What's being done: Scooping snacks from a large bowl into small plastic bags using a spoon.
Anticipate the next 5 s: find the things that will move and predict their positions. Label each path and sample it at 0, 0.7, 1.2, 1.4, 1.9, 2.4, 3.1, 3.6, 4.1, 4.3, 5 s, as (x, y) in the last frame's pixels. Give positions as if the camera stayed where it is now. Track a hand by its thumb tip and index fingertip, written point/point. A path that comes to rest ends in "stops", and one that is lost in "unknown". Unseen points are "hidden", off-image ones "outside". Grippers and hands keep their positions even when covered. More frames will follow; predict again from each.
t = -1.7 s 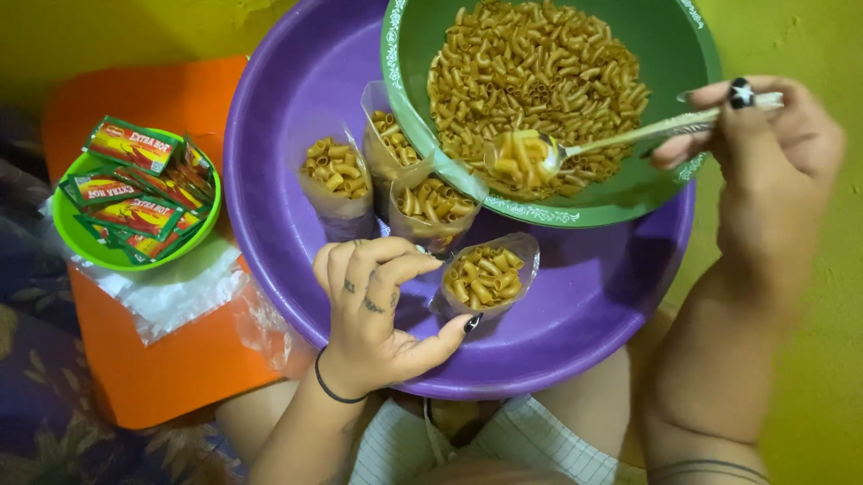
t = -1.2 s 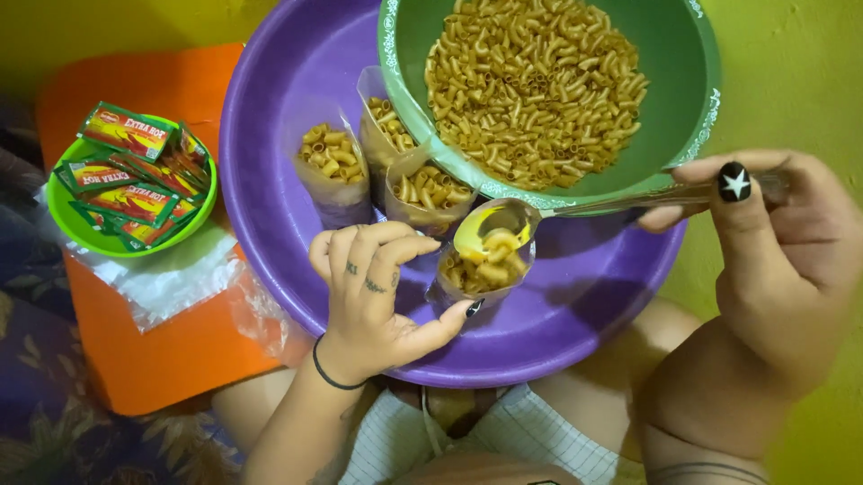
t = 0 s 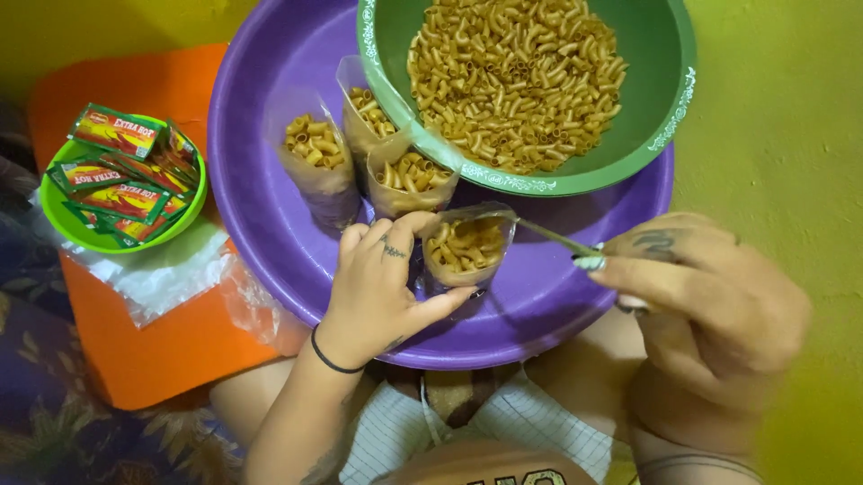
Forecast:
metal spoon: (560, 240) (628, 94) (603, 90) (606, 97) (607, 110) (614, 150) (619, 185) (600, 80) (605, 106) (607, 114) (623, 124)
left hand: (467, 293)/(432, 217) (473, 293)/(432, 231) (448, 290)/(451, 272) (438, 278)/(438, 265) (426, 260)/(418, 231) (428, 250)/(412, 209) (408, 248)/(401, 212) (462, 286)/(464, 270) (430, 269)/(426, 247) (430, 263)/(417, 238) (426, 255)/(419, 233)
right hand: (631, 282)/(612, 266) (726, 76)/(726, 61) (653, 68)/(646, 63) (662, 70)/(655, 67) (681, 59)/(670, 65) (730, 92)/(727, 90) (737, 211)/(727, 196) (652, 66)/(650, 59) (661, 69)/(655, 69) (671, 66)/(660, 75) (731, 61)/(715, 67)

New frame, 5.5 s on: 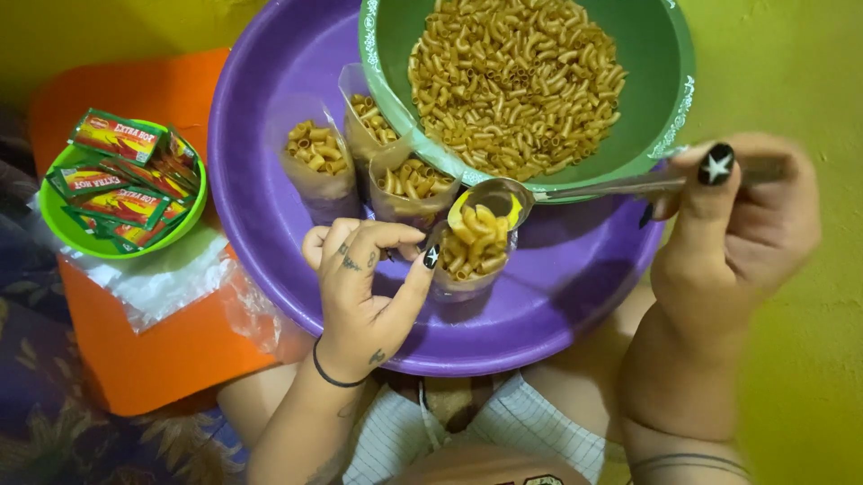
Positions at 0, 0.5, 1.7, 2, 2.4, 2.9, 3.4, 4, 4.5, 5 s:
metal spoon: (607, 189) (567, 244) (580, 152) (579, 151) (563, 153) stops
clear plastic bag full of macaroni snacks: (472, 255) (474, 250) (472, 246) (469, 247) (471, 248) (457, 252) (370, 251) (333, 239) (319, 242) (319, 242)
crumpled clear plastic bag: (263, 315) (263, 315) (263, 315) (263, 315) (263, 315) (263, 315) hidden hidden hidden (301, 302)
left hand: (427, 261)/(422, 235) (434, 272)/(443, 260) (427, 268)/(442, 231) (396, 261)/(387, 213) (438, 275)/(444, 228) (408, 259)/(421, 238) (328, 237)/(331, 225) (302, 220)/(299, 205) (263, 231)/(255, 197) (308, 315)/(288, 274)
right hand: (704, 160)/(701, 153) (663, 285)/(653, 272) (599, 187)/(592, 159) (607, 180)/(605, 144) (549, 252)/(513, 218) (533, 250)/(508, 232) (442, 230)/(428, 227) (415, 220)/(393, 218) (436, 242)/(415, 225) (424, 340)/(402, 327)

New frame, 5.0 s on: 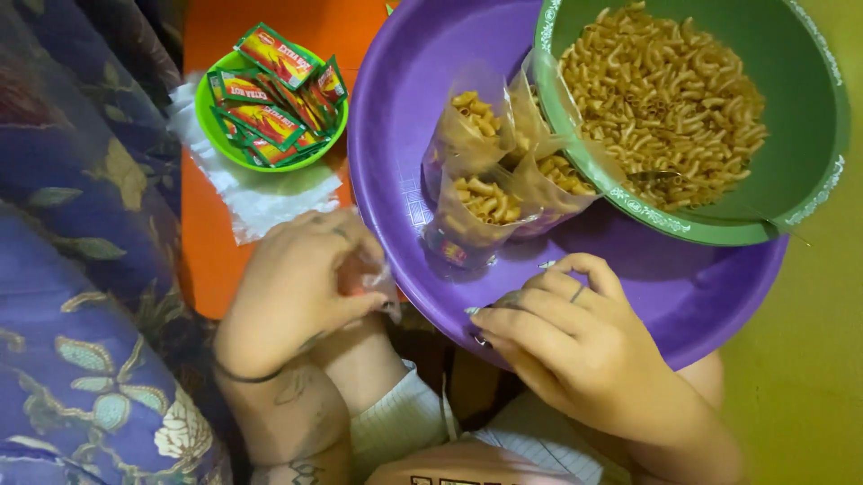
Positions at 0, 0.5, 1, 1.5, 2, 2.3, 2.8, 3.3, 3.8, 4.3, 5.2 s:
metal spoon: (715, 197) (715, 197) (715, 197) (715, 197) (715, 197) (715, 197) (715, 197) (715, 197) (715, 197) (664, 180) (665, 176)
crumpled clear plastic bag: (378, 283) (512, 326) (552, 303) (559, 353) (561, 353) (580, 359) (580, 358) (539, 300) (552, 286) (556, 311) (546, 303)
left hand: (380, 297)/(369, 256) (469, 367)/(478, 365) (551, 337)/(559, 285) (538, 342)/(539, 334) (552, 384)/(553, 347) (547, 371)/(553, 351) (547, 376)/(550, 355) (547, 319)/(529, 294) (531, 295)/(524, 283) (537, 303)/(523, 296) (515, 311)/(536, 283)
right hand: (496, 334)/(482, 318) (543, 349)/(526, 282) (601, 317)/(600, 305) (605, 317)/(602, 305) (601, 372)/(612, 369) (610, 359)/(610, 364) (633, 354)/(634, 355) (570, 311)/(568, 322) (612, 273)/(627, 261) (691, 218)/(687, 197) (722, 159)/(711, 161)

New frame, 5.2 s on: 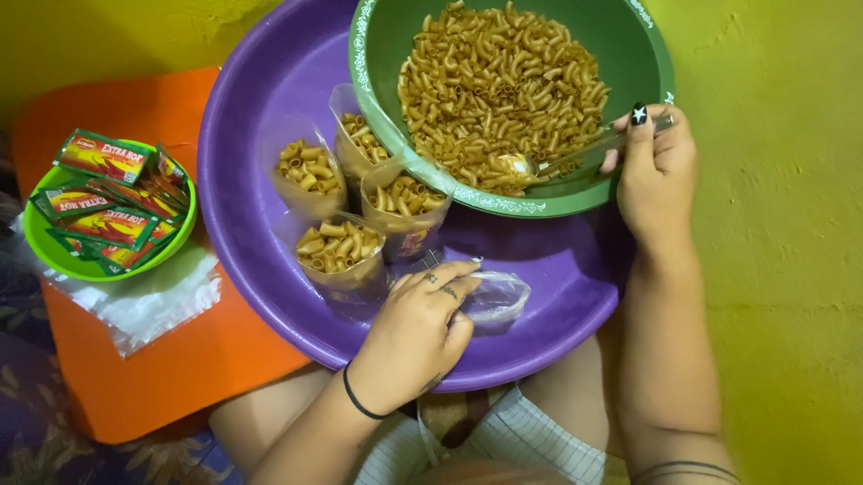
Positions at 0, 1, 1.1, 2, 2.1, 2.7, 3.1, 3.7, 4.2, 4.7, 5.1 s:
metal spoon: (580, 152) (611, 215) (603, 236) (521, 279) (518, 280) (585, 270) (599, 261) (670, 210) (589, 127) (550, 133) (547, 144)
crumpled clear plastic bag: (494, 299) (486, 293) (486, 295) (477, 290) (475, 286) (508, 287) (504, 285) (511, 294) (487, 275) (491, 292) (495, 292)
left hand: (461, 318)/(477, 283) (456, 316)/(470, 277) (456, 316)/(471, 277) (451, 312)/(465, 274) (450, 312)/(465, 274) (473, 325)/(469, 303) (460, 331)/(457, 325) (495, 325)/(490, 298) (453, 301)/(464, 274) (458, 305)/(468, 285) (462, 300)/(470, 286)
right hand: (637, 119)/(627, 123) (700, 161)/(687, 169) (680, 182)/(664, 194) (538, 274)/(530, 265) (557, 288)/(543, 277) (602, 281)/(588, 273) (608, 266)/(598, 259) (725, 207)/(732, 192) (614, 130)/(612, 117) (575, 132)/(572, 121) (574, 134)/(568, 125)

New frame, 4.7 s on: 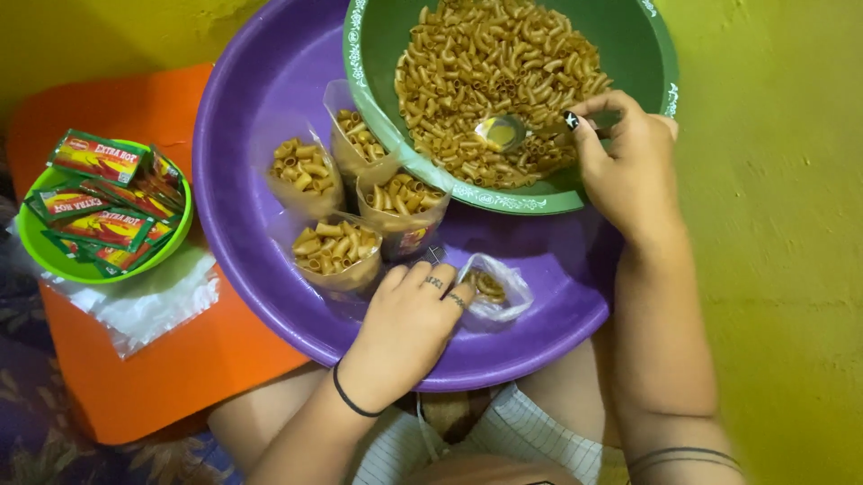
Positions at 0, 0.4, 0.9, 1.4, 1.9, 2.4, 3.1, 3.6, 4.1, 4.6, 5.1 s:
metal spoon: (553, 129) (550, 141) (577, 133) (623, 171) (580, 263) (570, 272) (632, 262) (735, 288) (623, 265) (569, 276) (592, 318)
crumpled clear plastic bag: (492, 292) (497, 292) (497, 293) (493, 292) (497, 293) (493, 275) (502, 284) (502, 293) (491, 288) (482, 317) (520, 308)
left hand: (459, 306)/(469, 285) (463, 301)/(471, 287) (458, 306)/(471, 281) (456, 305)/(468, 279) (460, 296)/(465, 275) (448, 296)/(459, 269) (461, 301)/(475, 284) (472, 307)/(476, 297) (459, 321)/(460, 315) (454, 306)/(460, 309) (483, 344)/(486, 318)
right hand: (579, 128)/(575, 116) (577, 130)/(571, 121) (620, 112)/(626, 105) (689, 154)/(698, 141) (624, 260)/(619, 241) (603, 293)/(596, 283) (731, 272)/(717, 262) outside/(821, 352) (529, 322)/(518, 305) (517, 336)/(516, 337) (541, 312)/(558, 288)

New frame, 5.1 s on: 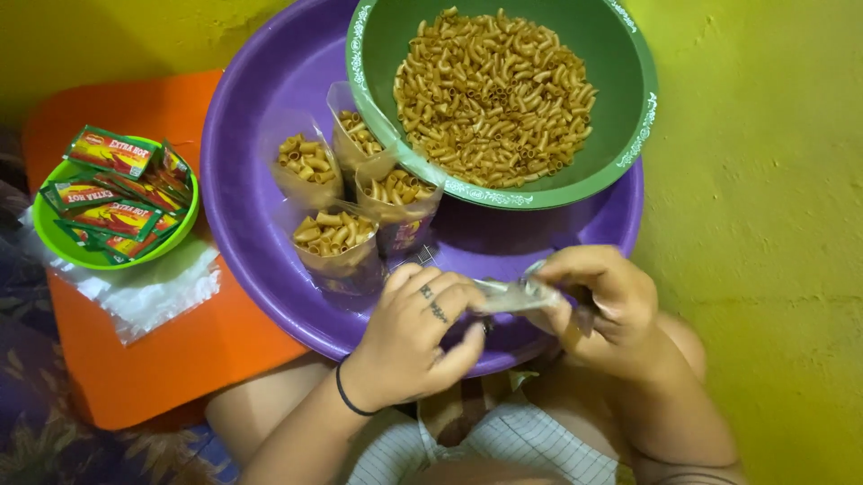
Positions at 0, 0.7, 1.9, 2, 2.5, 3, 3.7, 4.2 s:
metal spoon: (580, 303) (542, 310) (514, 282) (516, 279) (506, 293) (510, 303) (521, 288) (519, 292)
crumpled clear plastic bag: (512, 298) (477, 302) (479, 284) (478, 281) (467, 279) (466, 290) (475, 276) (475, 282)
left hand: (477, 330)/(480, 304) (452, 304)/(463, 292) (468, 318)/(464, 310) (466, 311)/(453, 307) (443, 296)/(461, 276) (443, 296)/(460, 280) (448, 293)/(473, 257) (458, 311)/(454, 281)
right hand: (532, 300)/(548, 274) (515, 317)/(515, 311) (510, 282)/(495, 277) (514, 275)/(495, 267) (504, 296)/(490, 289) (496, 303)/(490, 295) (515, 292)/(501, 279) (511, 310)/(509, 283)

